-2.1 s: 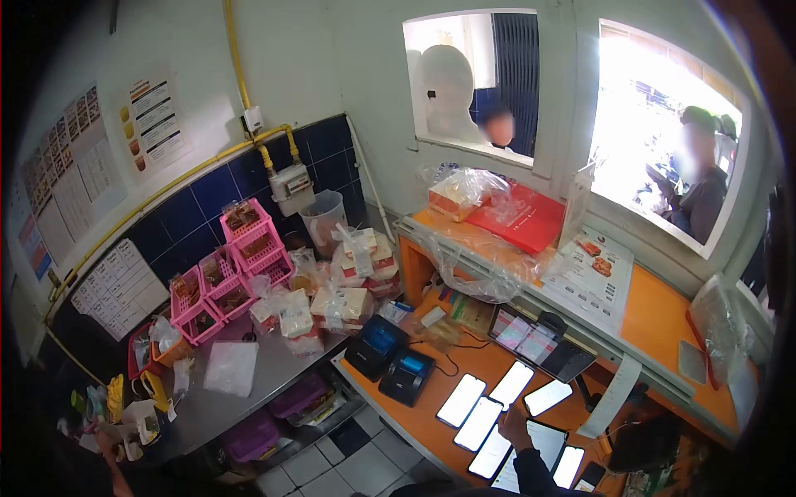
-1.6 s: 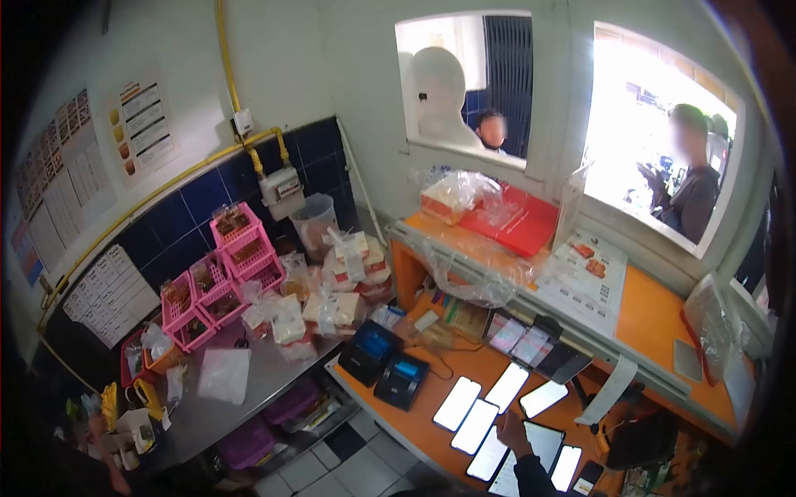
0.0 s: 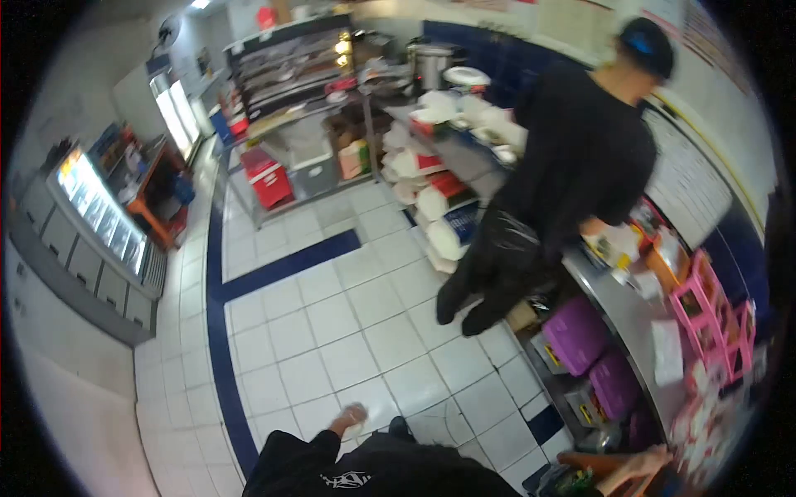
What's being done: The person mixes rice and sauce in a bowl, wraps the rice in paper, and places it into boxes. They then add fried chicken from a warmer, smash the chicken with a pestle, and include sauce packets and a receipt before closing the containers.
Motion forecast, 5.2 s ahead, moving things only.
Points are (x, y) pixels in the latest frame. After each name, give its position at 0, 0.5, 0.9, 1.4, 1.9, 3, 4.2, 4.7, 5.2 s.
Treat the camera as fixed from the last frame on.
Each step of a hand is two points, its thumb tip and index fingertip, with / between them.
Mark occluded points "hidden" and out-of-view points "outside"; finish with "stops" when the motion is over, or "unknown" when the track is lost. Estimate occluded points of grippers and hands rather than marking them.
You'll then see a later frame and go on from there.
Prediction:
red and white takeaway box: hidden hidden hidden (240, 119) (240, 118) (296, 189) (366, 102) (417, 99) (414, 94)
paper-wrapped rice ball: hidden hidden hidden hidden hidden hidden (341, 115) (401, 86) hidden
left hand: (364, 417)/(361, 412) (266, 371)/(266, 372) (258, 270)/(257, 273) (239, 125)/(236, 121) (242, 127)/(238, 125) (316, 158)/(316, 156) (337, 113)/(343, 116) (405, 92)/(410, 90) (379, 83)/(382, 78)
right hand: (651, 437)/(647, 442) (375, 274)/(380, 277) (250, 143)/(249, 143) (238, 124)/(239, 124) (236, 121)/(238, 122) (285, 191)/(286, 194) (346, 109)/(348, 107) (407, 102)/(407, 103) (366, 54)/(365, 51)

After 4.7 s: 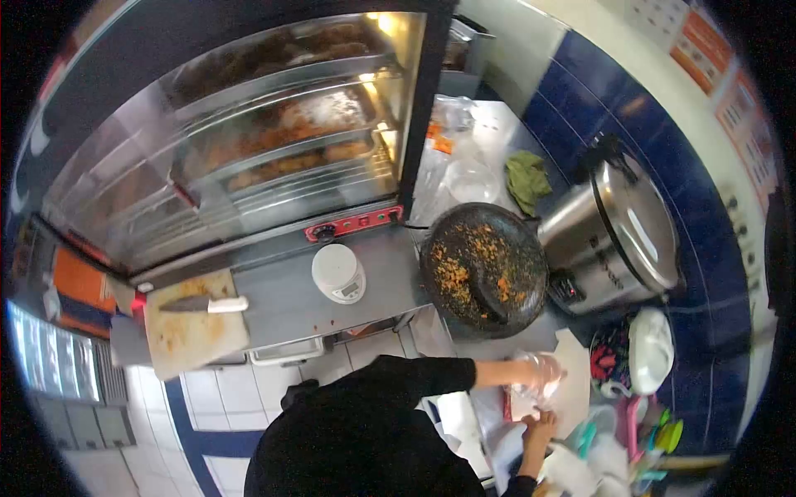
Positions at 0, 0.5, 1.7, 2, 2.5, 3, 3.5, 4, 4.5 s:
fried chicken piece: hidden hidden hidden hidden (453, 222) (537, 398) (531, 395) stops
left hand: (537, 396)/(550, 379) (489, 363)/(503, 343) (334, 100)/(314, 108) (347, 102)/(325, 109) (494, 239)/(485, 198) (551, 411)/(551, 388) (387, 390)/(404, 396) (155, 408)/(166, 385) (155, 357)/(168, 347)
right hand: (526, 422)/(525, 422) (495, 257)/(500, 232) (455, 338)/(462, 317) (466, 324)/(473, 304) (495, 377)/(503, 361) (506, 441)/(513, 431) (408, 397)/(412, 391) (199, 321)/(197, 317) (219, 318)/(216, 301)

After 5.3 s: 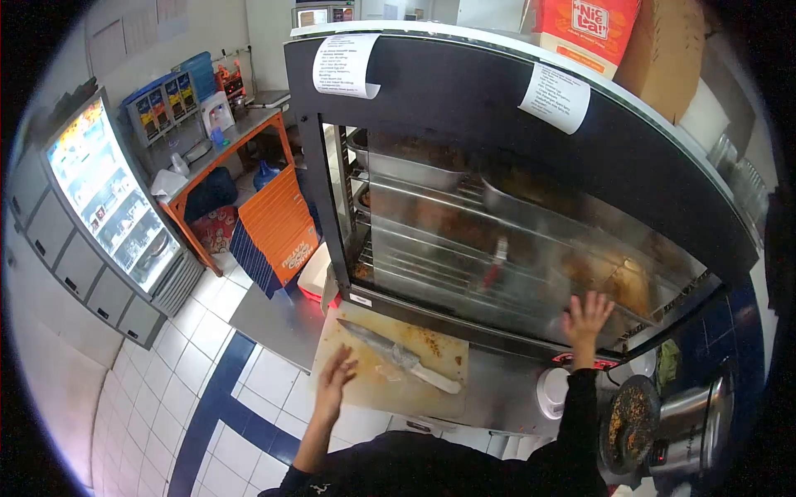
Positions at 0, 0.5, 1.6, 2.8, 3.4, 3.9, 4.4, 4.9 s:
sliding glass warmer door with red handle: (572, 276) (639, 285) hidden hidden hidden hidden hidden hidden
left hand: (348, 366)/(345, 347) (467, 249)/(451, 216) (628, 494)/(633, 486) unknown
right hand: (567, 309)/(573, 295) (574, 128)/(627, 118) unknown

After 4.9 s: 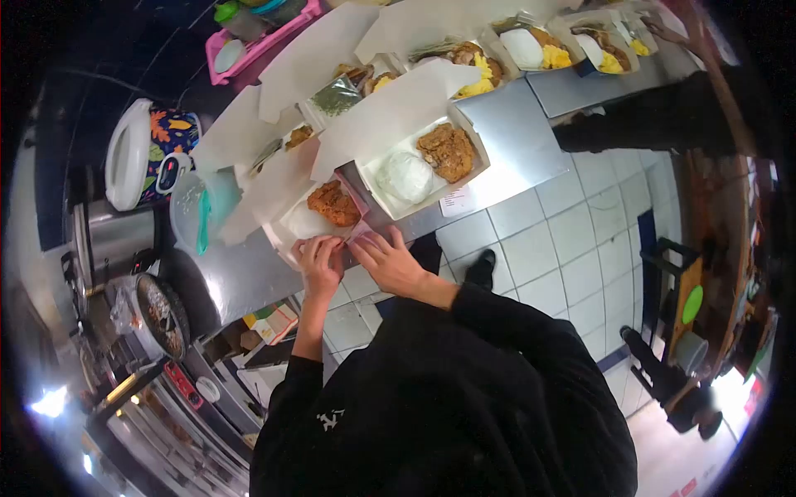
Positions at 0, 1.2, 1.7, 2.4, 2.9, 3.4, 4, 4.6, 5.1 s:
left hand: (339, 245)/(337, 240) (642, 212)/(631, 213) (725, 123)/(721, 120) unknown
right hand: (375, 269)/(358, 250) (707, 215)/(704, 210) (735, 107)/(733, 104) unknown

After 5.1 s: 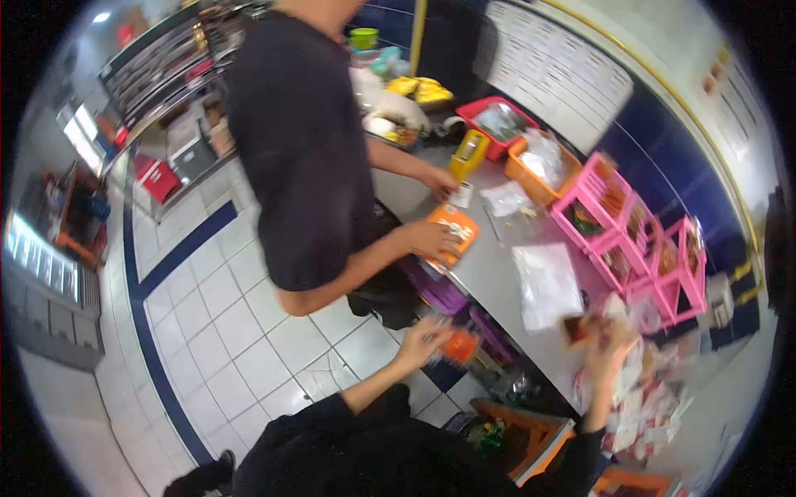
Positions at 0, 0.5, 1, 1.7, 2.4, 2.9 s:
orange sauce packet: (460, 345) (168, 259) (163, 154) (227, 71) (251, 48) (281, 47)
dark brown sauce packet: (578, 329) (219, 305) (179, 183) (240, 95) (276, 83) (276, 83)
left hand: (446, 332)/(445, 327) (174, 270)/(182, 265) (168, 166)/(177, 160) (227, 81)/(236, 82) (253, 71)/(261, 68) (270, 89)/(276, 84)
right hand: (595, 337)/(602, 325) (208, 293)/(210, 287) (171, 157)/(173, 153) (236, 78)/(238, 75) (252, 65)/(260, 63) (288, 71)/(291, 67)

